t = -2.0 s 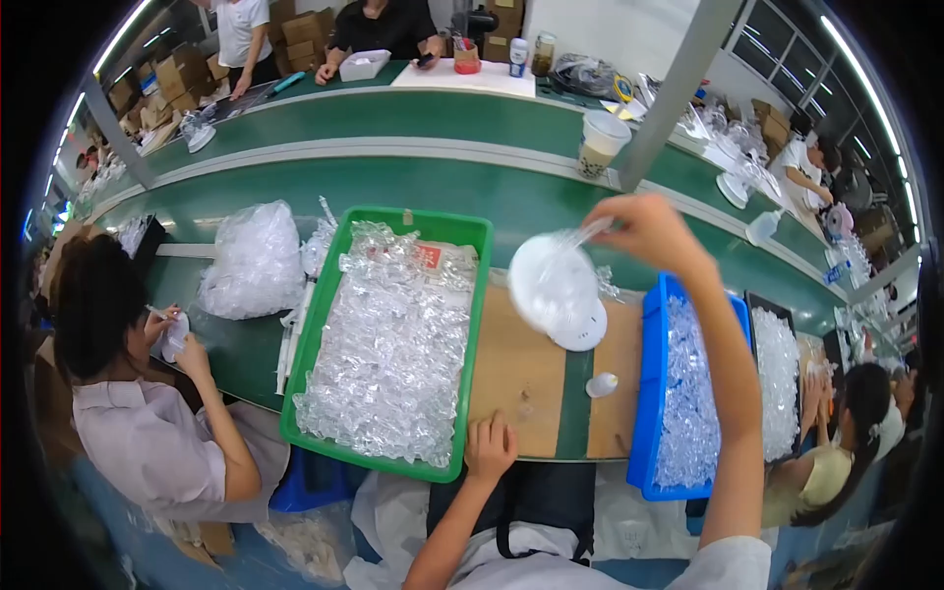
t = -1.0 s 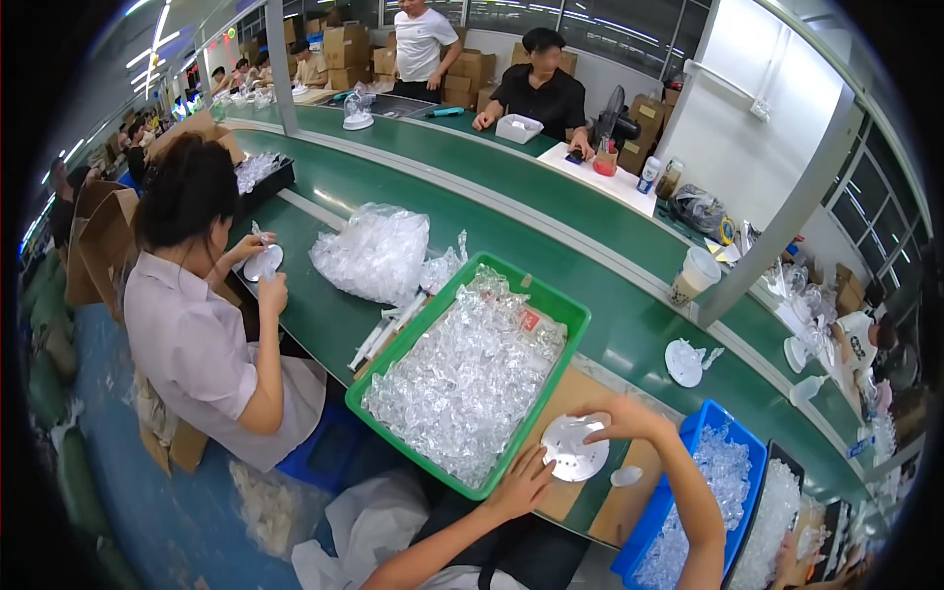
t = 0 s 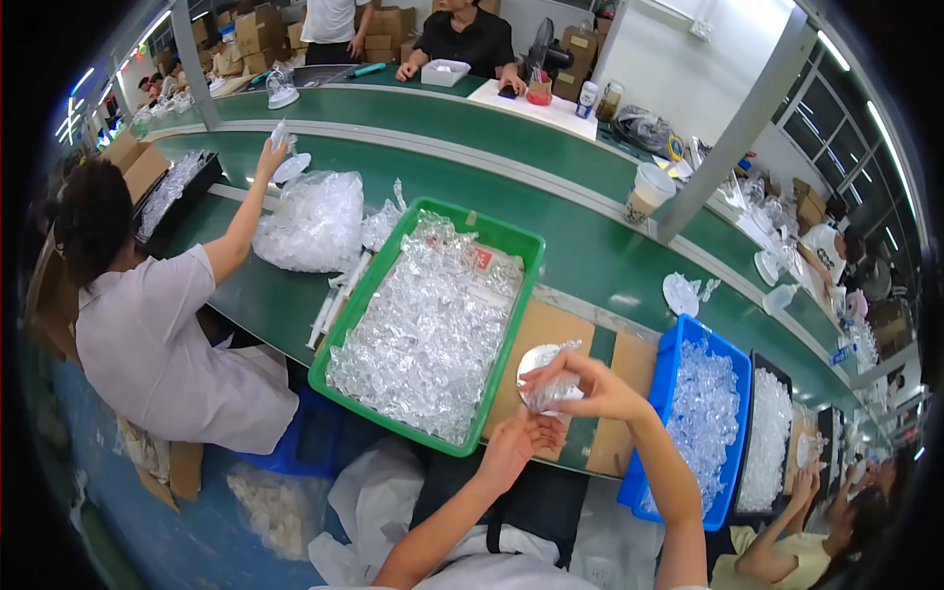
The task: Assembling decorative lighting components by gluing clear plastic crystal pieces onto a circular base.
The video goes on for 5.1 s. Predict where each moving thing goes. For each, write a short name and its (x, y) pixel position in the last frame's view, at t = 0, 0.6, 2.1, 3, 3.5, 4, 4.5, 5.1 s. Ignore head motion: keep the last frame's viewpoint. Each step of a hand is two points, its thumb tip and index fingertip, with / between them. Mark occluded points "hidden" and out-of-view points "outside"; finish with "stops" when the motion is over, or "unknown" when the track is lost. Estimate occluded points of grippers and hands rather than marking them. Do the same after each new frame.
clear plastic crystal figure: (552, 389) (564, 411) (540, 385) stops
small clear plastic crystal piece: hidden hidden hidden (704, 428) (566, 419) (545, 407) (544, 402) (557, 404)
left hand: (525, 409)/(553, 406) (533, 416)/(532, 394) (533, 439)/(537, 411) (531, 438)/(540, 409) (533, 438)/(539, 409) (528, 429)/(524, 409) (526, 426)/(527, 405) (528, 415)/(536, 398)
right hand: (558, 406)/(543, 379) (558, 419)/(569, 402) (535, 391)/(546, 382) (686, 436)/(694, 423) (576, 421)/(579, 417) (553, 399)/(566, 399) (551, 401)/(559, 406) (597, 399)/(622, 394)

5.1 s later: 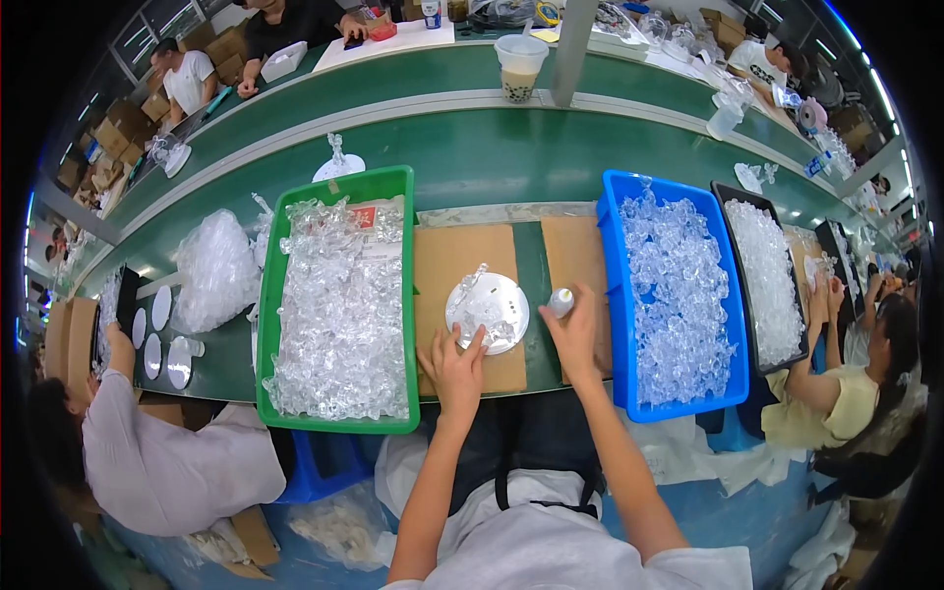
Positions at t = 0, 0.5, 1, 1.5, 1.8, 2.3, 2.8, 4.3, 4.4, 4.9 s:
small glue bottle: (559, 302) (520, 378) (510, 375) (519, 372) (521, 374) (525, 380) (494, 371) (569, 304) stops
right hand: (544, 304)/(569, 288) (513, 392)/(529, 370) (504, 388)/(516, 368) (511, 382)/(526, 367) (513, 383)/(528, 367) (513, 388)/(530, 371) (483, 379)/(501, 361) (485, 331)/(493, 315) (474, 324)/(482, 314) (486, 305)/(483, 284)

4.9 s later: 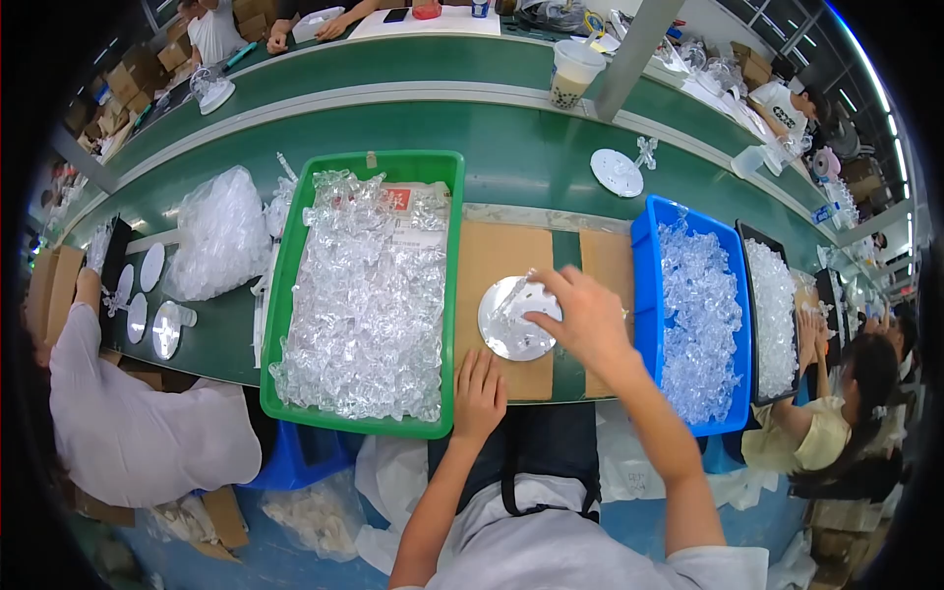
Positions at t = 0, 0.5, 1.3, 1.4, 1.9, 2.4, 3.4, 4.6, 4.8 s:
white round base with clear cross: (519, 317) (548, 210) (719, 238) stops
white round base with clear cross: (617, 173) (617, 173) (571, 233) (528, 296) (510, 328) stops
clear plastic crystal figure: hidden hidden hidden hidden hidden (423, 217) (530, 362) (503, 340) (506, 331)
left hand: (502, 377)/(497, 357) (494, 385)/(492, 363) (508, 380)/(509, 355) (515, 372)/(519, 345) (526, 371)/(523, 342) (515, 367)/(511, 342) (520, 377)/(498, 348) (520, 388)/(517, 366) (521, 389)/(516, 370)
right hand: (535, 312)/(537, 290) (546, 188)/(539, 173) (611, 203)/(597, 183) (556, 250)/(537, 233) (429, 208)/(423, 199) (439, 230)/(433, 222) (540, 381)/(534, 348) (502, 344)/(506, 328) (505, 339)/(511, 323)

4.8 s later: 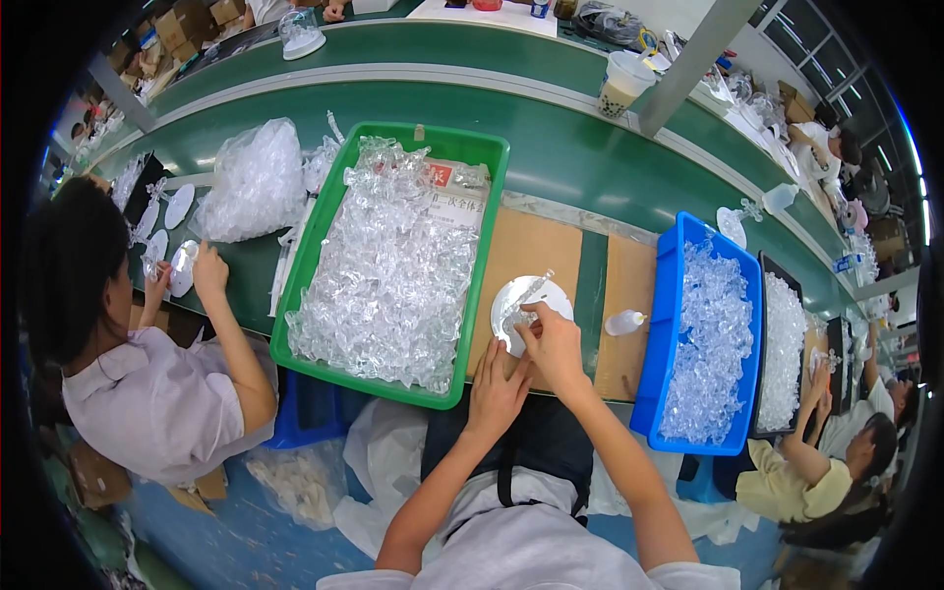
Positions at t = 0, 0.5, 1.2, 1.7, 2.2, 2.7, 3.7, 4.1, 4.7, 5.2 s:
white round base with clear cross: (531, 313) (531, 313) (548, 317) (557, 321) (542, 321) (557, 319) (576, 326) (567, 329) (579, 330) (523, 312)
clear plastic crystal figure: (521, 319) (522, 321) (573, 332) (581, 341) (558, 333) (578, 341) (599, 353) (594, 356) (599, 368) (508, 320)
left hand: (527, 379)/(525, 359) (520, 374)/(516, 345) (551, 352)/(533, 323) (560, 355)/(546, 329) (535, 346)/(523, 331) (552, 352)/(546, 339) (566, 370)/(563, 353) (559, 375)/(555, 360) (567, 387)/(564, 361) (509, 346)/(492, 317)
right hand: (519, 326)/(527, 312) (523, 328)/(528, 312) (567, 338)/(573, 319) (575, 348)/(582, 326) (552, 346)/(562, 328) (569, 354)/(579, 334) (583, 365)/(596, 346) (573, 369)/(590, 349) (580, 378)/(599, 358) (507, 328)/(521, 313)

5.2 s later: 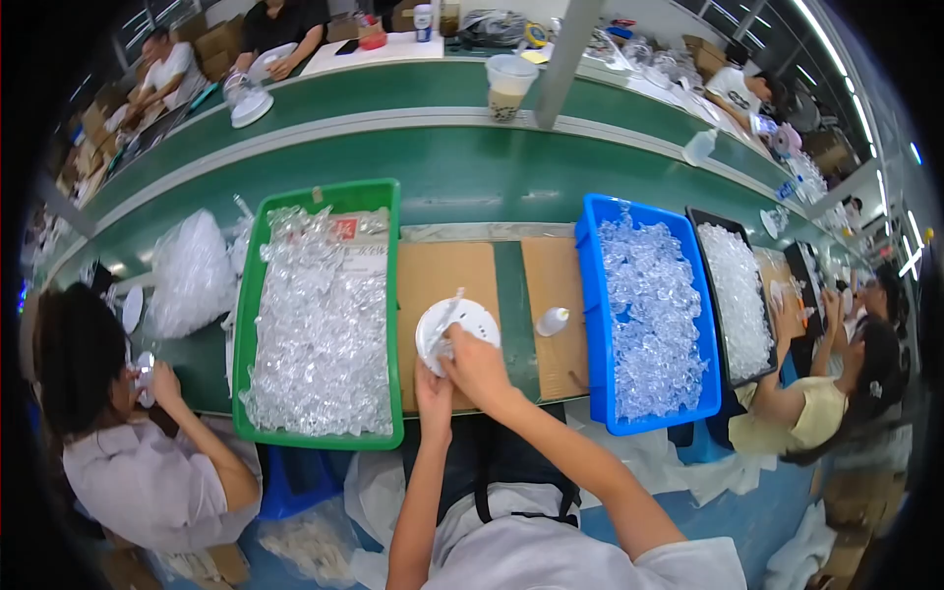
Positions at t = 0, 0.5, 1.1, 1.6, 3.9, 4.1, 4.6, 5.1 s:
small glue bottle: (552, 322) (552, 322) (552, 322) (552, 322) (488, 392) (490, 390) (500, 384) (520, 391)
small clear plastic crystal piece: hidden (630, 327) (575, 374) (455, 358) (502, 331) stops
left hand: (452, 372)/(430, 348) (458, 399)/(434, 367) (453, 400)/(438, 370) (453, 383)/(446, 361) (453, 374)/(450, 355) unknown
right hand: (444, 356)/(453, 338) (615, 338)/(613, 324) (564, 362)/(582, 361) (462, 350)/(484, 353) (482, 402)/(486, 380) (484, 402)/(489, 378) (491, 395)/(499, 373) (507, 394)/(516, 374)

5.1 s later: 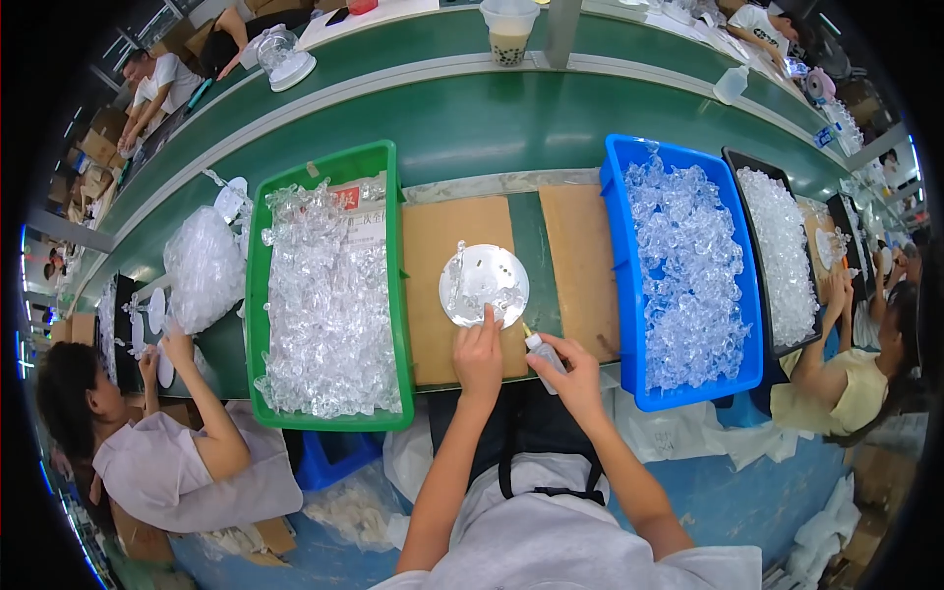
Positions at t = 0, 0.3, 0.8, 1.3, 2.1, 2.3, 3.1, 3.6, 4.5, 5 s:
white round base with clear cross: (484, 288) (488, 285) (488, 285) (488, 285) (488, 285) (488, 285) (455, 288) (428, 76) stops
small glue bottle: (544, 358) (533, 356) (508, 346) (515, 348) (583, 272) stops
left hand: (497, 326)/(490, 304) (479, 323)/(464, 300) (476, 312)/(464, 290) (478, 316)/(467, 290) (481, 333)/(467, 312) (484, 351)/(470, 332) (488, 352)/(477, 332) (489, 358)/(477, 339) (497, 350)/(480, 320) (505, 366)/(494, 337)
right hand: (531, 361)/(542, 338) (519, 359)/(531, 335) (498, 353)/(510, 331) (502, 354)/(515, 331) (561, 315)/(586, 284) (495, 305)/(502, 277) (484, 259)/(472, 244) (398, 115)/(412, 89) (512, 237)/(485, 224) (382, 201)/(375, 192)

